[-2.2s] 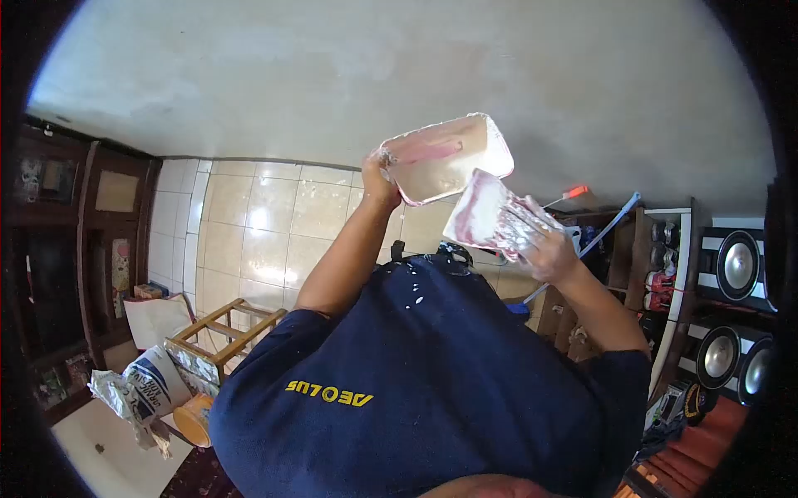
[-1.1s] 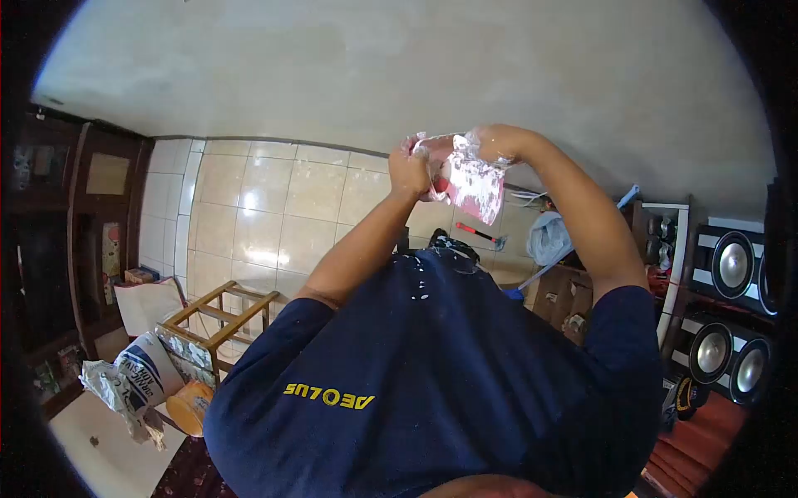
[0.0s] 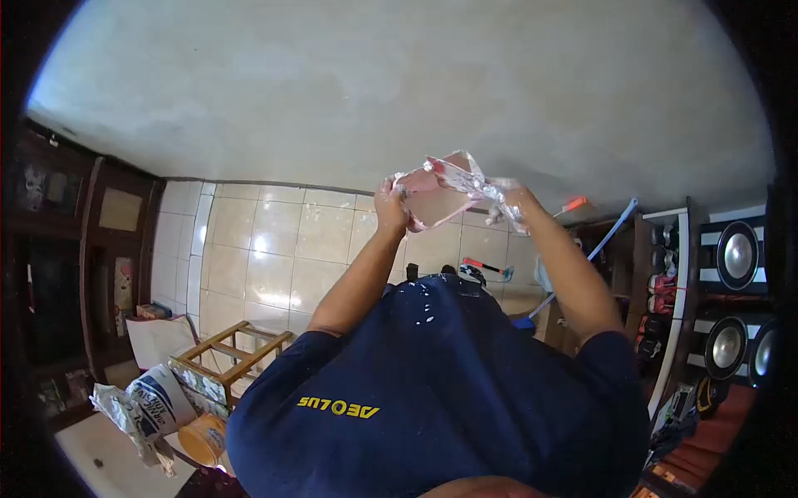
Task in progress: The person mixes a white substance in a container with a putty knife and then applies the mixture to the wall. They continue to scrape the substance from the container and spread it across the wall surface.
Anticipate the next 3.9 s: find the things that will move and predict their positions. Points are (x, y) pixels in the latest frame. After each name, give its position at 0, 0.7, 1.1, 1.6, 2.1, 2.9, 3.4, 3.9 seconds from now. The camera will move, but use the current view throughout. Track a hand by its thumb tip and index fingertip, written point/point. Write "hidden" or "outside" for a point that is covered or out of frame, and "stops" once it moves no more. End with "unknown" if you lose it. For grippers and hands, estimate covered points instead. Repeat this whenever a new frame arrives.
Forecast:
pink rectangular plastic container: (436, 195) (432, 192) (415, 186) (363, 221) (363, 233) (368, 240) stops
wide red putty knife: (461, 179) (487, 179) (502, 147) (474, 142) (471, 140) (494, 125) (489, 142) (485, 151)
left hand: (399, 188)/(404, 178) (396, 184)/(402, 179) (376, 183)/(384, 175) (326, 218)/(331, 212) (324, 225)/(329, 221) (328, 231)/(334, 227) (331, 237)/(333, 231) (332, 237)/(336, 232)
right hand: (484, 187)/(474, 191) (503, 207)/(503, 194) (499, 163)/(498, 158) (469, 151)/(469, 149) (465, 149)/(465, 149) (484, 137)/(487, 135) (481, 152)/(484, 148) (479, 158)/(481, 156)

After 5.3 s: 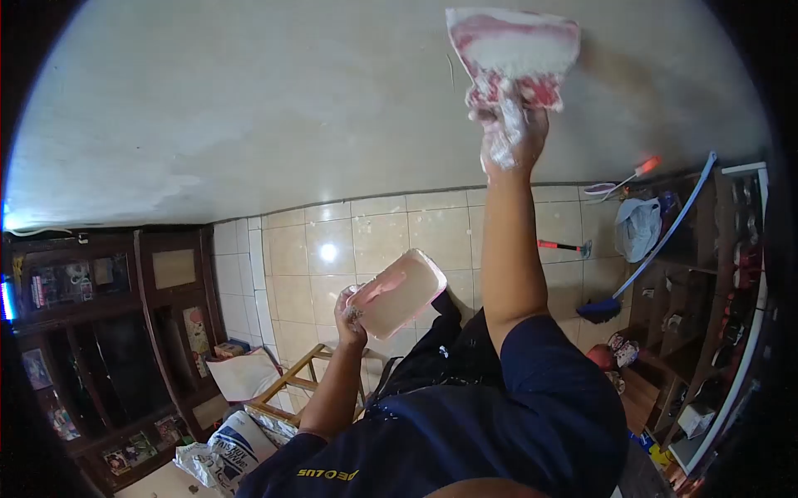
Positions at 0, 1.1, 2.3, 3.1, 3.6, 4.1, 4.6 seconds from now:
pink rectangular plastic container: (398, 294) (399, 295) (410, 304) (568, 467) outside (563, 441) (418, 460)
wide red putty knife: (514, 59) (501, 125) (566, 153) hidden hidden outside outside
left hand: (353, 303)/(360, 289) (353, 301)/(362, 287) (359, 308)/(366, 293) outside/(470, 429) outside (409, 446)/(497, 409) (283, 414)/(339, 403)
right hand: (504, 86)/(508, 81) (502, 146)/(505, 138) (564, 172)/(558, 162) unknown

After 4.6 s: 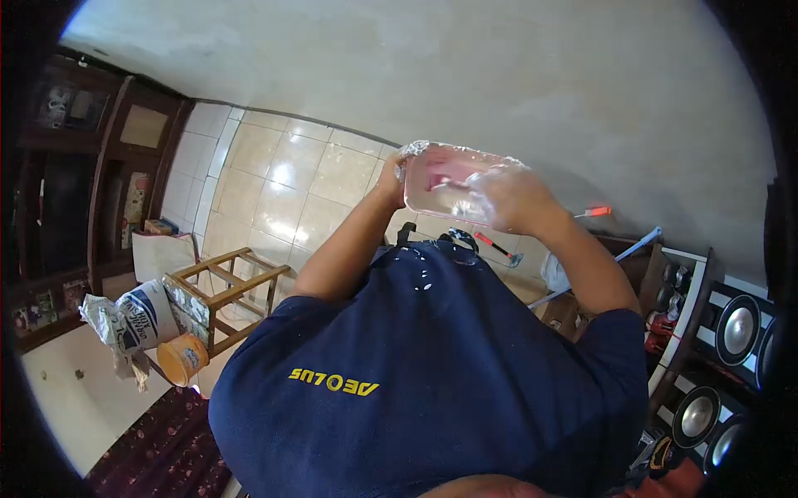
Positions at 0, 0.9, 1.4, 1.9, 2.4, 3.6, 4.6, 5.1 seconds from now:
pink rectangular plastic container: (459, 183) (422, 181) (429, 184) (436, 186) (443, 185) (449, 194) (439, 189) (435, 189)
wide red putty knife: (459, 187) (410, 164) (434, 168) (434, 188) (432, 192) (461, 175) (423, 218) (416, 213)
left hand: (413, 146)/(442, 148) (390, 138)/(409, 141) (393, 138)/(416, 142) (403, 149)/(420, 155) (401, 151)/(420, 153) (411, 162)/(423, 162) (394, 157)/(415, 158) (396, 160)/(410, 158)
right hand: (486, 205)/(478, 195) (433, 181)/(429, 169) (463, 188)/(455, 169) (446, 197)/(453, 193) (450, 205)/(451, 194) (481, 202)/(485, 187) (453, 230)/(448, 222) (441, 221)/(437, 211)

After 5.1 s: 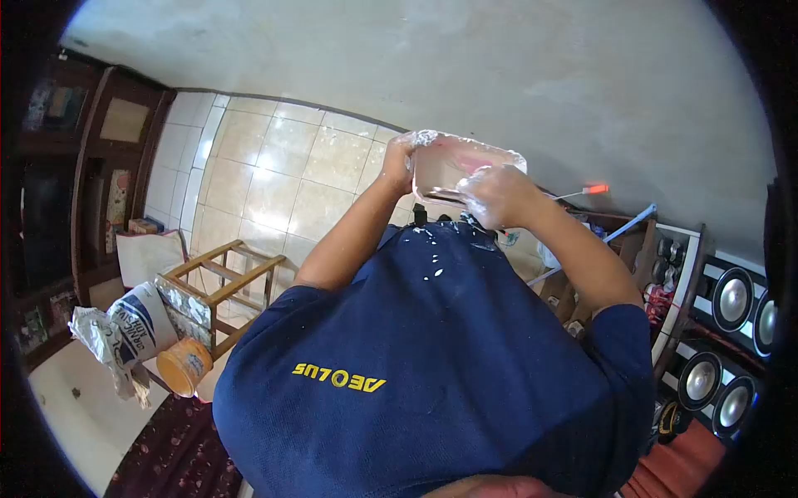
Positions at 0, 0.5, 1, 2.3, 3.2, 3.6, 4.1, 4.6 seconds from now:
pink rectangular plastic container: (464, 169) (460, 159) (435, 157) (396, 181) (404, 171) (400, 164) (406, 163) (408, 163)
wide red putty knife: (450, 194) (438, 183) (410, 170) (388, 183) (399, 163) (398, 151) (400, 153) (406, 143)
left hand: (424, 140)/(438, 137) (416, 129)/(430, 126) (395, 133)/(406, 126) (346, 155)/(361, 146) (349, 146)/(367, 139) (348, 142)/(364, 136) (357, 140)/(377, 139) (360, 138)/(381, 134)
right hand: (476, 202)/(471, 192) (471, 194)/(465, 185) (440, 180)/(437, 171) (407, 192)/(406, 184) (421, 175)/(418, 167) (419, 162)/(421, 154) stops

